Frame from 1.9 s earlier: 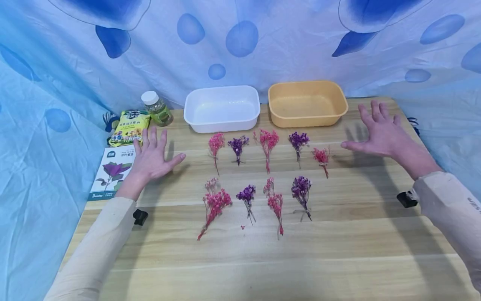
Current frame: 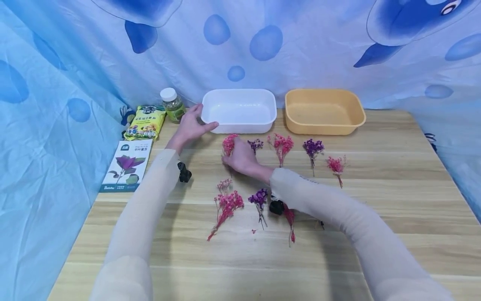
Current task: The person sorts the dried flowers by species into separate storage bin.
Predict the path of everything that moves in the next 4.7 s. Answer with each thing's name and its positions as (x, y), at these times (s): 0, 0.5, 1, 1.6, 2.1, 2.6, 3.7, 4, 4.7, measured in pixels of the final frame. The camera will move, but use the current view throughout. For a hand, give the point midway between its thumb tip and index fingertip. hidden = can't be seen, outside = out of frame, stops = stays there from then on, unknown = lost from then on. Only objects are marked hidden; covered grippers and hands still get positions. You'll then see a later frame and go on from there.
pink dried flower sprig: (228, 148) (226, 149) (226, 147) (235, 120) (232, 106) (229, 111) (228, 124) stops
right hand: (223, 150) (222, 149) (222, 149) (234, 124) (232, 109) (233, 113) (236, 114) (259, 114) (285, 150)

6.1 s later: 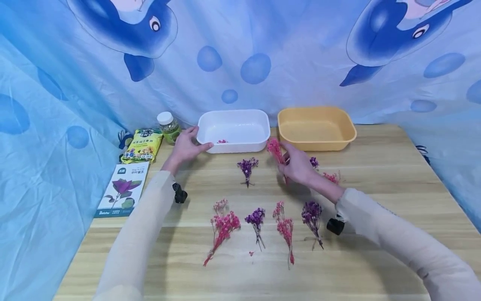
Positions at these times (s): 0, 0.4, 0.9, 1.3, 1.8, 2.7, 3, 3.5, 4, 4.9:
tall pink dried flower sprig: (278, 156) (270, 135) (246, 118) (235, 118) (228, 124) (233, 132) stops
right hand: (277, 154) (267, 135) (245, 118) (234, 118) (231, 126) (232, 130) (236, 124) (275, 124) (330, 158) (328, 182)

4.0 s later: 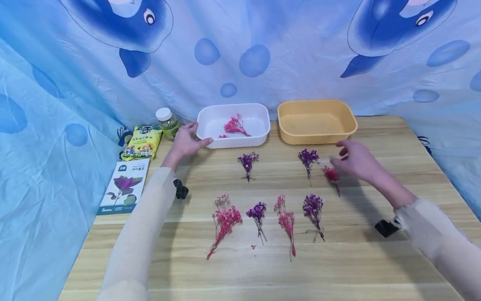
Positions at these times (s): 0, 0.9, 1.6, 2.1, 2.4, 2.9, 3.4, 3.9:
short pink dried flower sprig: (331, 176) (333, 176) (332, 169) (300, 143) (278, 129) (247, 123) (234, 122) (229, 128)
right hand: (331, 152) (329, 176) (330, 170) (303, 143) (278, 130) (248, 123) (232, 122) (226, 124)

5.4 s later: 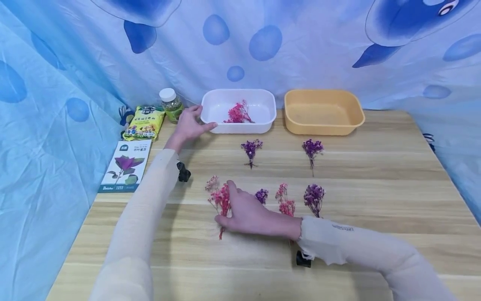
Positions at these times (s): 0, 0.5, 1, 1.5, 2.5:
large pink dried flower sprig: (222, 201) (220, 198) (230, 182) (256, 123) (242, 95)
right hand: (216, 201) (217, 203) (228, 185) (255, 126) (243, 94)

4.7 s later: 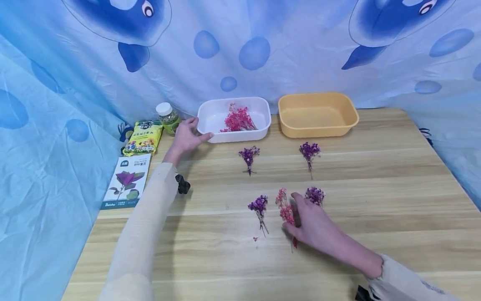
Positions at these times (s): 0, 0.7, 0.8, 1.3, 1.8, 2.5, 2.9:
slender pink dried flower sprig: (287, 215) (288, 215) (288, 215) (289, 201) (285, 159) (236, 113) (222, 105)
right hand: (284, 213) (283, 213) (283, 212) (284, 202) (278, 158) (231, 113) (217, 106)

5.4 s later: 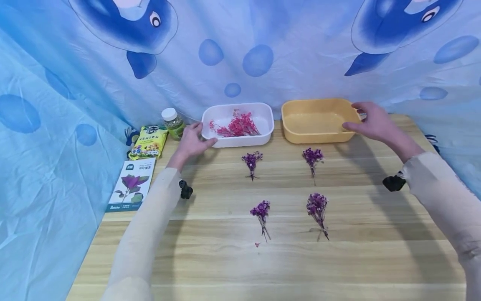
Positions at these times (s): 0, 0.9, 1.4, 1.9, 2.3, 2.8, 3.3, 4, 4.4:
purple dried flower sprig: (252, 161) (252, 161) (252, 161) (254, 161) (256, 159) (257, 155) (269, 144) (297, 119) (309, 115)
left hand: (203, 130) (231, 145) (249, 157) (251, 160) (250, 159) (250, 154) (261, 141) (290, 116) (303, 111)

